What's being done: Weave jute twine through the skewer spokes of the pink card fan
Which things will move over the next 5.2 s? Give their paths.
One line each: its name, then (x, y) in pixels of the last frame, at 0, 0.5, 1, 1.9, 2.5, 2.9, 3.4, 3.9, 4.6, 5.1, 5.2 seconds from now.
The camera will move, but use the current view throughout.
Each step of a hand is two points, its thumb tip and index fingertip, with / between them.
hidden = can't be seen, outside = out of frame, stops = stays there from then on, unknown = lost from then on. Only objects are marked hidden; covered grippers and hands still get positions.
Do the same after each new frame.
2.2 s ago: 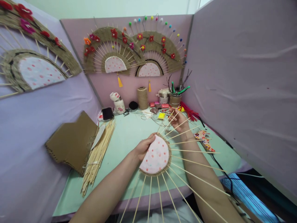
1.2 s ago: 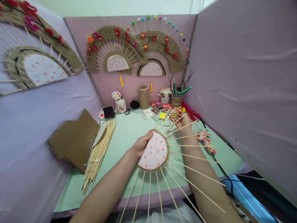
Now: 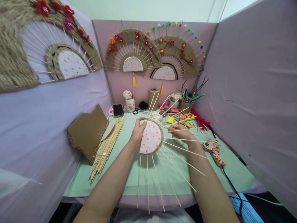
pink card fan with skewer spokes: (152, 137) (155, 140) (154, 140) (156, 148) (157, 151) (157, 150) (149, 137) (147, 141) (154, 145) stops
jute twine strand: (168, 129) (174, 126) (172, 129) (179, 125) (186, 123) (188, 121) (165, 135) (164, 138) (158, 126) (161, 129) (162, 130)
left hand: (147, 121)/(145, 119) (151, 123)/(149, 118) (152, 124)/(153, 121) (157, 130)/(159, 127) (161, 135)/(163, 133) (160, 134)/(162, 133) (144, 121)/(145, 118) (149, 124)/(153, 122) (155, 128)/(154, 123) (154, 126)/(152, 124) (155, 127)/(153, 128)
right hand: (167, 129)/(170, 133) (178, 118)/(180, 124) (174, 128)/(180, 131) (188, 116)/(184, 116) (194, 116)/(195, 113) (194, 116)/(198, 114) (167, 136)/(165, 138) (166, 139)/(165, 141) (160, 131)/(156, 126) (161, 132)/(159, 131) (162, 132)/(159, 131)

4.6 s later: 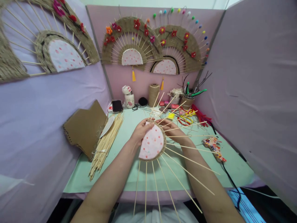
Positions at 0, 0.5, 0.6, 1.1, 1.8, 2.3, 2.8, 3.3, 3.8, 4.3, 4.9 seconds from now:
pink card fan with skewer spokes: (154, 142) (153, 141) (153, 143) (156, 150) (153, 143) (147, 142) (143, 134) (144, 134) (142, 132) (141, 133) (142, 136)
jute twine strand: (158, 122) (161, 125) (162, 127) (164, 130) (165, 130) (180, 117) (167, 128) (163, 138) (168, 135) (171, 133) (179, 124)
left hand: (155, 124)/(154, 120) (154, 123)/(152, 120) (154, 123)/(153, 124) (157, 138)/(161, 135) (154, 132)/(155, 123) (150, 132)/(151, 123) (141, 122)/(139, 112) (140, 121)/(138, 110) (137, 120)/(137, 111) (137, 120)/(139, 113) (141, 124)/(140, 113)
right hand: (160, 127)/(156, 122) (161, 129)/(159, 127) (162, 129)/(159, 128) (167, 134)/(163, 132) (167, 132)/(165, 130) (192, 112)/(190, 110) (167, 128)/(167, 129) (164, 137)/(164, 140) (169, 135)/(169, 138) (172, 133)/(172, 136) (187, 122)/(184, 121)

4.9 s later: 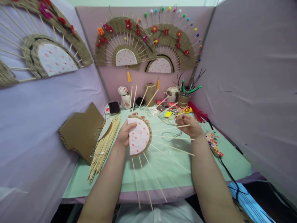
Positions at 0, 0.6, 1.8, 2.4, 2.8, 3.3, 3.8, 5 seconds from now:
pink card fan with skewer spokes: (140, 136) (136, 131) (142, 132) (149, 130) (149, 132) (149, 133) (147, 131) (138, 126)
jute twine strand: (175, 122) (173, 122) (154, 125) (160, 123) (161, 123) (162, 125) (160, 125) (170, 123)
left hand: (138, 124)/(137, 114) (132, 120)/(133, 113) (137, 121)/(134, 114) (147, 127)/(148, 122) (147, 130)/(150, 122) (145, 128)/(150, 121) (144, 133)/(149, 120) (137, 130)/(140, 115)
right hand: (183, 119)/(180, 119) (173, 119)/(171, 119) (152, 125)/(149, 122) (157, 121)/(154, 119) (160, 124)/(160, 124) (162, 126)/(162, 128) (160, 125)/(160, 125) (175, 117)/(173, 113)

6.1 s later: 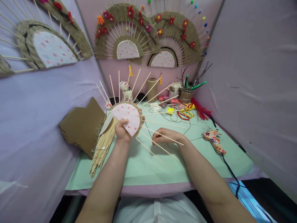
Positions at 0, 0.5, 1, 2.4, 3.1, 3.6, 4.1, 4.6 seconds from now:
pink card fan with skewer spokes: (129, 118) (129, 118) (128, 117) (129, 117) (127, 116) (123, 114) (124, 114) (133, 116)
jute twine strand: (153, 141) (156, 138) (171, 115) (150, 142) (157, 133) (173, 118) (150, 142) (149, 144)
left hand: (128, 120)/(131, 106) (130, 120)/(132, 107) (130, 119)/(131, 107) (129, 116)/(134, 107) (128, 115)/(131, 107) (126, 115)/(121, 107) (126, 113)/(128, 107) (145, 119)/(145, 110)
right hand: (154, 143)/(154, 145) (158, 140)/(158, 142) (175, 111)/(174, 110) (152, 144)/(152, 148) (157, 133)/(157, 136) (174, 115)/(174, 118) (152, 144)/(152, 146) (149, 146)/(149, 149)

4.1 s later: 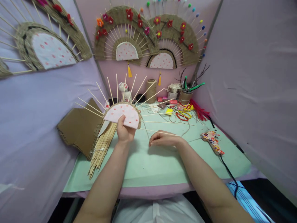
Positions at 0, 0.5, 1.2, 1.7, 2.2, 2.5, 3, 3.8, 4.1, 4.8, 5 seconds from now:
pink card fan with skewer spokes: (123, 115) (132, 117) (128, 114) (125, 114) (123, 115) (129, 116) (142, 120) (141, 118) (142, 115) stops
jute twine strand: (149, 143) (148, 145) (152, 141) (174, 122) (159, 135) (146, 152) (163, 125) (161, 121) (158, 122) (157, 125) (159, 124)
left hand: (125, 114)/(127, 108) (144, 120)/(144, 111) (140, 117)/(140, 110) (136, 115)/(133, 109) (137, 115)/(129, 109) (140, 118)/(137, 110) (150, 122)/(150, 119) (147, 118)/(150, 118) (151, 114)/(151, 113) stops
right hand: (152, 145)/(151, 147) (148, 147)/(148, 150) (154, 143)/(153, 146) (176, 122)/(175, 122) (164, 140)/(161, 142) (147, 156)/(145, 160) (162, 122)/(161, 124) (159, 127)/(159, 120) (160, 123)/(159, 122) (157, 125)/(157, 126) (159, 124)/(160, 120)

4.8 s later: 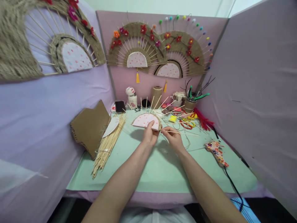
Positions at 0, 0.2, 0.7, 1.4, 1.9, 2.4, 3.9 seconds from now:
pink card fan with skewer spokes: (147, 121) (148, 119) (148, 119) (153, 121) (155, 122) (146, 118) (165, 129)
jute twine strand: (161, 131) (164, 129) (160, 131) (170, 131) (170, 132) (178, 133) (184, 127)
left hand: (155, 121)/(155, 120) (155, 120)/(155, 119) (155, 120)/(158, 118) (160, 124)/(163, 125) (162, 128)/(165, 127) (154, 122)/(155, 121) (170, 136)/(175, 135)
right hand: (162, 130)/(162, 131) (164, 129)/(165, 126) (161, 132)/(160, 133) (169, 129)/(170, 132) (169, 129)/(170, 133) (178, 133)/(179, 135) (189, 124)/(190, 124)

